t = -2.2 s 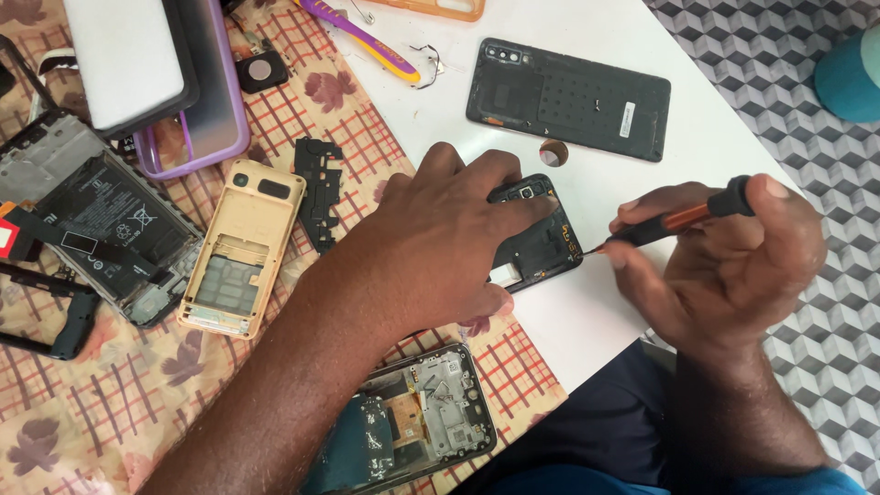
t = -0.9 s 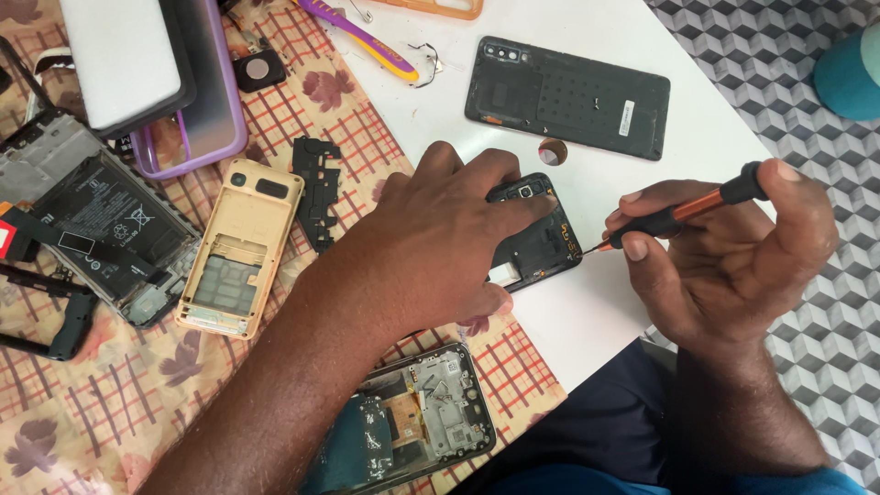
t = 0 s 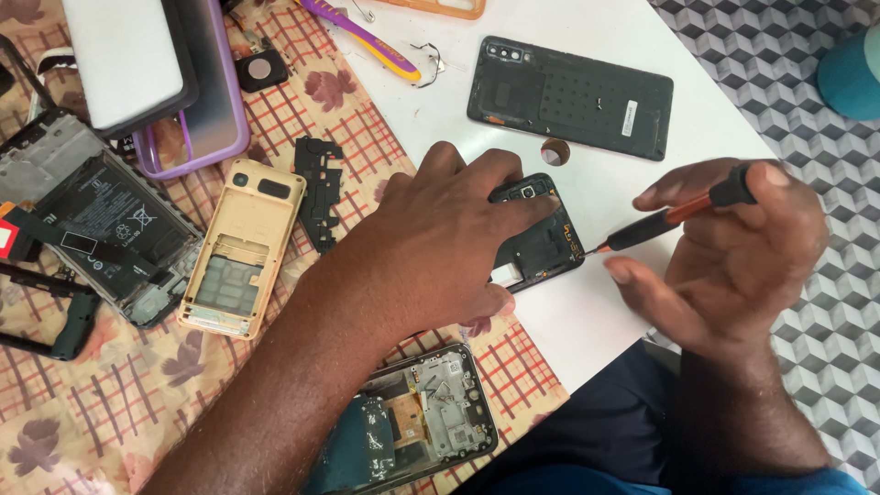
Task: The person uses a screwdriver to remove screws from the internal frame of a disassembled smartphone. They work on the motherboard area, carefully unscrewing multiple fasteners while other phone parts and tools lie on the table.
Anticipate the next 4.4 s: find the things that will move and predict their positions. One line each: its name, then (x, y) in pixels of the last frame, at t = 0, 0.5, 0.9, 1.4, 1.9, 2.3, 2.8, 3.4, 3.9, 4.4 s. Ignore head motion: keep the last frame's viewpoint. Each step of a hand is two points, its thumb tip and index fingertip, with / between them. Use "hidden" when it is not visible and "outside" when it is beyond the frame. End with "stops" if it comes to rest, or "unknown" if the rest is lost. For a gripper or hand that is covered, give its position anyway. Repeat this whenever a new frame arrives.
orange and black screwdriver: (674, 216) (677, 216) (687, 211) (612, 134) (627, 200) (589, 248) (554, 253) (590, 246) (562, 269) (548, 268)
black phone back cover: (571, 98) (571, 98) (571, 98) (571, 98) (573, 142) stops
right hand: (622, 248)/(764, 174) (644, 240)/(758, 170) (665, 234)/(774, 168) (605, 159)/(616, 103) (601, 222)/(619, 188) (579, 274)/(581, 232) (576, 280)/(559, 231) (588, 278)/(584, 233) (594, 286)/(571, 246) (575, 287)/(545, 246)

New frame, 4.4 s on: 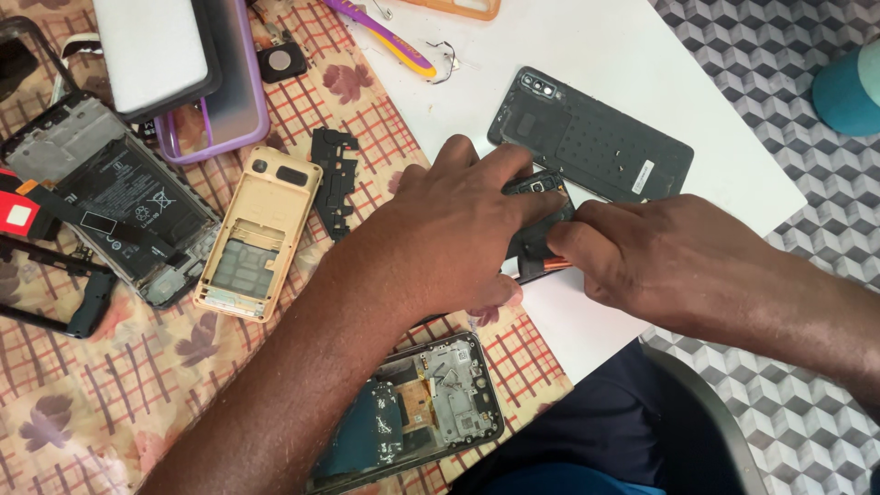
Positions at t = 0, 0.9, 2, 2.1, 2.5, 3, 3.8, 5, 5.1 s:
orange and black screwdriver: (561, 263) (642, 244) (577, 254) (574, 256) (574, 273) (611, 240) (594, 282) (484, 135) (443, 122)
right hand: (587, 283)/(559, 240) (623, 267)/(634, 245) (588, 264)/(596, 241) (590, 263)/(594, 241) (596, 261)/(585, 244) (626, 246)/(616, 239) (620, 281)/(587, 255) (468, 162)/(462, 128) (418, 148)/(428, 117)

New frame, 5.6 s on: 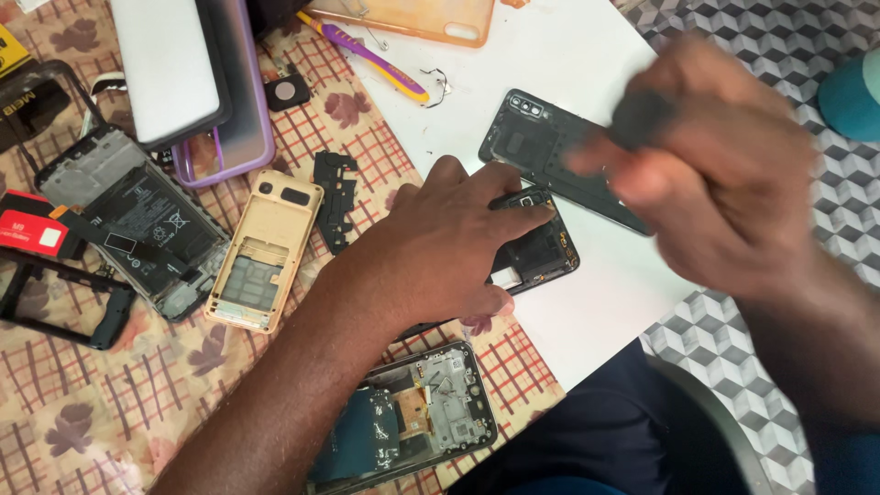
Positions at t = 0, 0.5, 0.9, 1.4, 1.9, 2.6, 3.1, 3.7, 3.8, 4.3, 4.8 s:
orange and black screwdriver: (635, 127) (696, 242) (708, 232) (687, 231) (687, 236) (667, 215) (662, 216) (668, 215) stops
right hand: (626, 183)/(602, 173) (654, 278)/(678, 210) (659, 259)/(716, 179) (635, 257)/(697, 180) (641, 255)/(702, 185) (619, 254)/(747, 179) (618, 246)/(743, 190) (610, 252)/(747, 183) (616, 244)/(756, 180) (626, 246)/(755, 176) (626, 243)/(753, 177)

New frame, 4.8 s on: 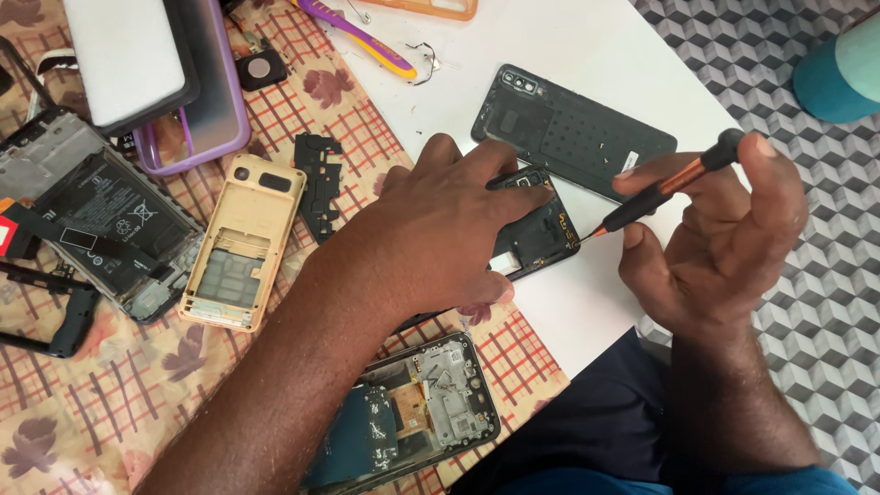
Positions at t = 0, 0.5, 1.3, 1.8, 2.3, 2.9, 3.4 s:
orange and black screwdriver: (663, 188) (664, 186) (667, 194) (672, 193) (666, 208) stops
right hand: (618, 224)/(752, 148) (618, 218)/(756, 147) (626, 227)/(757, 146) (610, 228)/(769, 146) (619, 243)/(753, 182) (599, 242)/(749, 176) (602, 245)/(746, 179)

